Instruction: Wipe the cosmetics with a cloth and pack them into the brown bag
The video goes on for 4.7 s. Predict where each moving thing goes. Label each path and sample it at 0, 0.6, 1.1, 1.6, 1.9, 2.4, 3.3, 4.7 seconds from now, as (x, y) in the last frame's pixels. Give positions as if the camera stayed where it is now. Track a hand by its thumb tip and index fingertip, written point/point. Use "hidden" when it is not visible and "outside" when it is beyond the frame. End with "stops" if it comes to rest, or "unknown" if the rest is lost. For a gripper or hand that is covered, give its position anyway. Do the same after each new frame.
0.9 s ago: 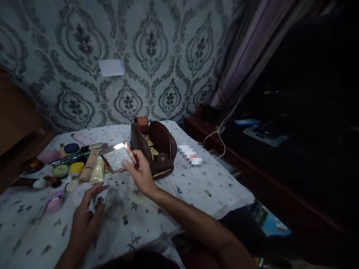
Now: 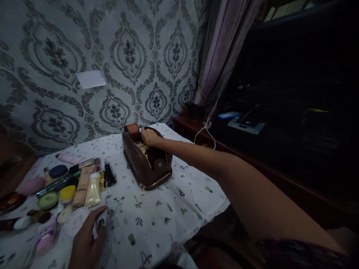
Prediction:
small white patterned cloth: (103, 221) (106, 223) (104, 225) (106, 225) (104, 225) (107, 221) (97, 231) (99, 233)
left hand: (102, 221)/(105, 207) (103, 224)/(107, 210) (102, 226)/(108, 211) (102, 227)/(108, 211) (101, 226)/(109, 211) (104, 223)/(109, 210) (90, 234)/(99, 219) (94, 241)/(104, 220)
right hand: (144, 141)/(142, 133) (143, 147)/(145, 141) (142, 148)/(143, 144) (139, 137)/(142, 139) (135, 162)/(134, 162) (122, 217)/(121, 216) (125, 213)/(120, 217) (103, 232)/(104, 217)

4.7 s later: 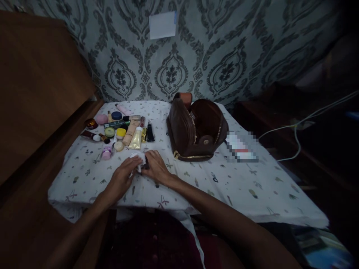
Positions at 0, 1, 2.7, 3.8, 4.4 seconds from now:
small white patterned cloth: (140, 167) (134, 159) (131, 164) (141, 151) (149, 147)
round pink compact with clear lid: (135, 157) (146, 160) (151, 156) (161, 147) (151, 147)
left hand: (136, 169)/(144, 161) (136, 159)/(137, 151) (131, 158)/(132, 148) (142, 152)/(144, 139) (145, 158)/(150, 143)
right hand: (140, 169)/(142, 160) (133, 173)/(138, 155) (143, 168)/(140, 144) (154, 154)/(145, 144) (149, 151)/(147, 141)

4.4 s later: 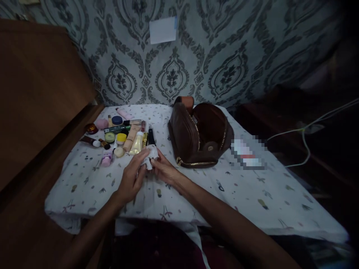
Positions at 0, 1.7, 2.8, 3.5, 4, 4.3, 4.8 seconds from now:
small white patterned cloth: (150, 155) (143, 157) (146, 159) (140, 159) (143, 160) (149, 155) (138, 154)
round pink compact with clear lid: (153, 158) (144, 173) (145, 168) (149, 164) (150, 164) (151, 163) (147, 152)
left hand: (146, 167)/(151, 151) (142, 152)/(143, 152) (141, 166)/(149, 158) (145, 157)/(145, 151) (139, 157)/(145, 156) (146, 159)/(150, 154) (143, 159)/(140, 147)
right hand: (150, 160)/(147, 148) (151, 169)/(136, 169) (146, 158)/(141, 175) (140, 180)/(144, 156) (143, 170)/(146, 159) (149, 156)/(149, 155) (153, 154)/(147, 148)

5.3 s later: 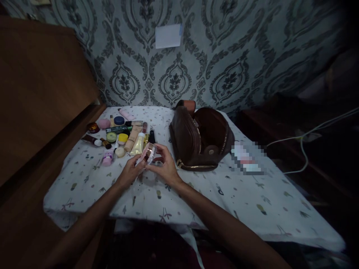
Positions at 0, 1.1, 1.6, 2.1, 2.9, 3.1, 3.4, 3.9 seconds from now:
small white patterned cloth: (140, 161) (135, 175) (138, 173) (142, 172) (150, 173) (151, 176) (152, 178) (153, 181)
round pink compact with clear lid: (149, 154) (146, 158) (147, 168) (147, 161) (203, 118) (206, 112) (202, 122) hidden
left hand: (146, 159)/(150, 158) (137, 150)/(146, 156) unknown
right hand: (144, 166)/(153, 145) (143, 168)/(150, 147) (151, 166)/(150, 152) (155, 162)/(149, 146) (203, 115)/(204, 109) (206, 110)/(207, 103) (207, 121)/(203, 119) unknown

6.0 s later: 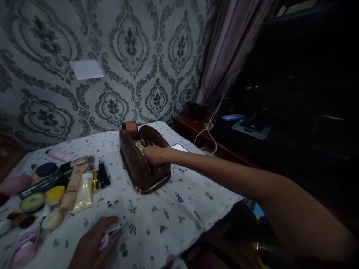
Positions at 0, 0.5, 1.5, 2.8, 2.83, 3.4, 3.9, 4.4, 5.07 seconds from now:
small white patterned cloth: (112, 233) (112, 232) (111, 231) (46, 230) (39, 231) hidden hidden hidden hidden
left hand: (115, 235)/(116, 220) (115, 235)/(116, 220) (115, 233)/(117, 220) (53, 227)/(63, 213) (46, 227)/(57, 213) unknown

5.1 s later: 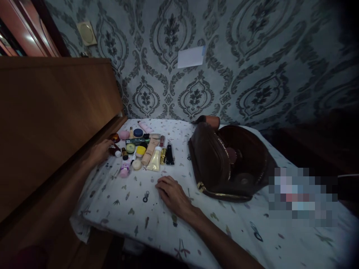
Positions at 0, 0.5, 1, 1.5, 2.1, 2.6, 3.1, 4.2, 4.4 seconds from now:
small white patterned cloth: hidden (132, 146) (129, 145) (137, 132) hidden hidden hidden (159, 176) (158, 172)
foundation bottle with black cap: (153, 136) (153, 136) (153, 136) (153, 136) (157, 136) (160, 131) (169, 171) (166, 191) (165, 190)
left hand: (107, 151)/(115, 146) (137, 145)/(138, 144) (133, 143)/(131, 143) (139, 132)/(137, 132) (158, 140)/(157, 137) (162, 134)/(160, 130) (159, 183)/(178, 182) (163, 163)/(158, 173) (160, 161)/(159, 174)
right hand: (160, 189)/(154, 190) (159, 191)/(155, 191) (160, 190)/(157, 191) (159, 189)/(155, 190) (161, 193)/(161, 193) (164, 185)/(159, 182) (174, 167)/(164, 173) (165, 181)/(163, 188) (162, 187)/(162, 190)

